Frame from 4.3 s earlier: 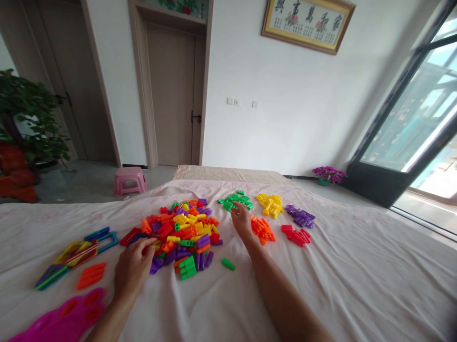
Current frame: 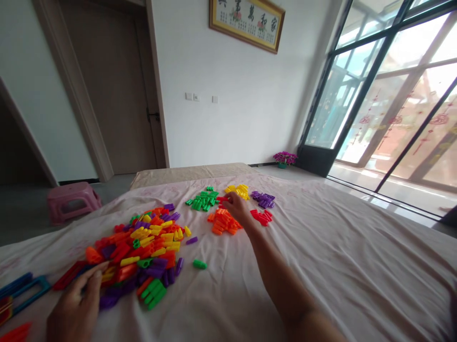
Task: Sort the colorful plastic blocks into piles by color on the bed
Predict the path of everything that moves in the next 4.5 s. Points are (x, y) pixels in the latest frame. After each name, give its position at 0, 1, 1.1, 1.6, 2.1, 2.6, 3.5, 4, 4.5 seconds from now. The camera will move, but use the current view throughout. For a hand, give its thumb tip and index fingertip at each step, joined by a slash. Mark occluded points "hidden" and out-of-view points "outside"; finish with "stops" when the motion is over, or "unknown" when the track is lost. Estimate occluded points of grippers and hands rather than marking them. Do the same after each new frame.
single purple peg block: (179, 267) (179, 267) (179, 267) (177, 268) (183, 258) (182, 255) (256, 197) (263, 203) hidden
small red block: (222, 199) (246, 205) stops
right hand: (224, 204)/(223, 201) (196, 239)/(190, 239) (188, 255)/(183, 251) (178, 272)/(175, 261) (195, 243)/(194, 246) (184, 260)/(183, 251) (254, 195)/(255, 197) (263, 199)/(264, 197) (199, 236)/(195, 235)

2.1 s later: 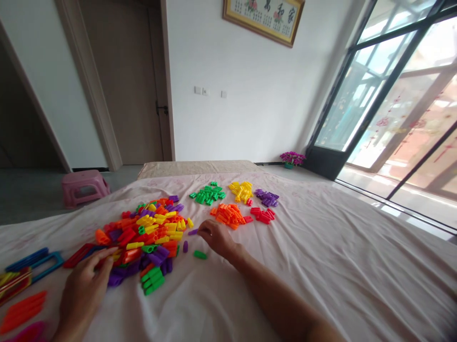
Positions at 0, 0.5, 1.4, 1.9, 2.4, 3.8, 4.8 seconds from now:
single green peg block: (200, 255) (200, 255) (200, 255) (200, 255) (200, 255) (200, 255) (200, 241)
single purple peg block: (193, 233) (193, 233) (193, 233) (193, 233) (193, 233) (262, 198) hidden
single purple peg block: (186, 247) (185, 244) (261, 195) (267, 201) hidden hidden hidden
right hand: (197, 235)/(197, 237) (186, 249)/(186, 241) (259, 192)/(260, 195) (267, 197)/(269, 195) (202, 228)/(198, 226) (260, 199)/(262, 197) (201, 245)/(202, 243)

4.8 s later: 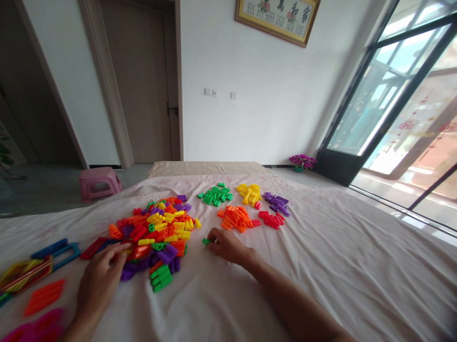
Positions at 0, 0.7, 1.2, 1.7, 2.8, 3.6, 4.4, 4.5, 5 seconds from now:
small red block: (257, 205) (257, 205) (257, 205) (257, 205) hidden (262, 214) hidden hidden hidden
single yellow peg block: (198, 223) (198, 223) (198, 223) (196, 224) (254, 194) hidden hidden hidden hidden
right hand: (208, 247)/(209, 244) (210, 193)/(216, 193) (196, 226)/(195, 221) (196, 227)/(195, 226) (251, 196)/(252, 191) (265, 211)/(263, 209) (191, 241)/(186, 232) (188, 241)/(181, 233) (195, 229)/(192, 234)

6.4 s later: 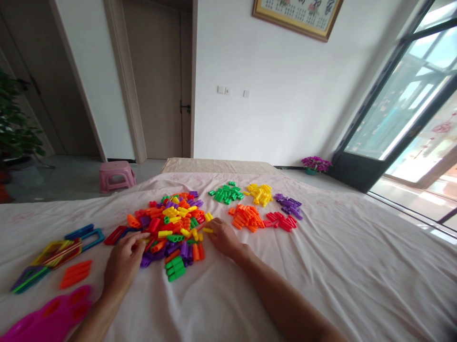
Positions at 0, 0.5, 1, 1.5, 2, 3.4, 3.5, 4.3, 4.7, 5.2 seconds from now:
yellow peg block: (208, 230) (243, 196) hidden hidden hidden hidden hidden hidden hidden hidden
red multi-peg block: hidden (200, 217) (200, 217) (200, 217) (200, 217) (200, 217) (200, 217) (200, 217) (204, 217) (214, 214)
right hand: (212, 235)/(202, 228) (242, 199)/(239, 195) unknown

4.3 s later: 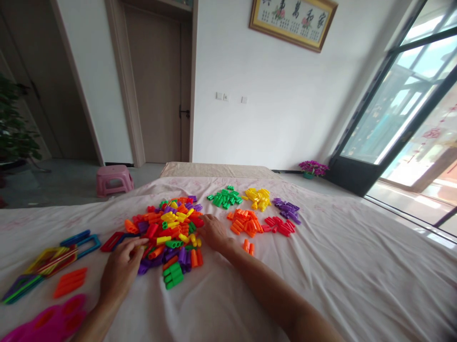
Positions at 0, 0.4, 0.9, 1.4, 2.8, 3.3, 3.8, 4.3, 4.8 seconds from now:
red multi-peg block: (199, 222) (202, 222) (212, 218) hidden (259, 197) stops
orange double block: (248, 247) (248, 247) (248, 247) (248, 247) (248, 247) (248, 247) (245, 236) hidden hidden
orange peg block: hidden hidden (201, 217) (201, 217) (204, 222) (239, 221) hidden hidden hidden
right hand: (199, 230)/(198, 220) (203, 228)/(203, 220) (216, 224)/(212, 217) unknown

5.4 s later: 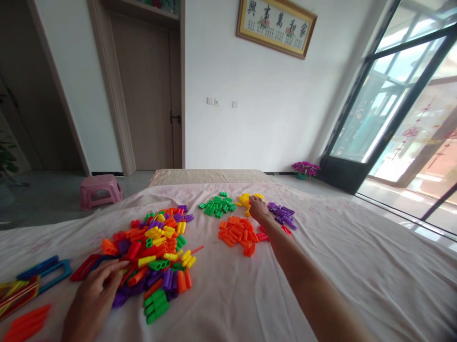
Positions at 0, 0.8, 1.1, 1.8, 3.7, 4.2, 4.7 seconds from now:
red multi-peg block: (258, 213) (266, 226) hidden hidden hidden hidden hidden
orange double block: (184, 280) (184, 280) (184, 280) (184, 280) (184, 280) (184, 280) (190, 272)
right hand: (254, 206)/(249, 199) (268, 221)/(263, 215) unknown

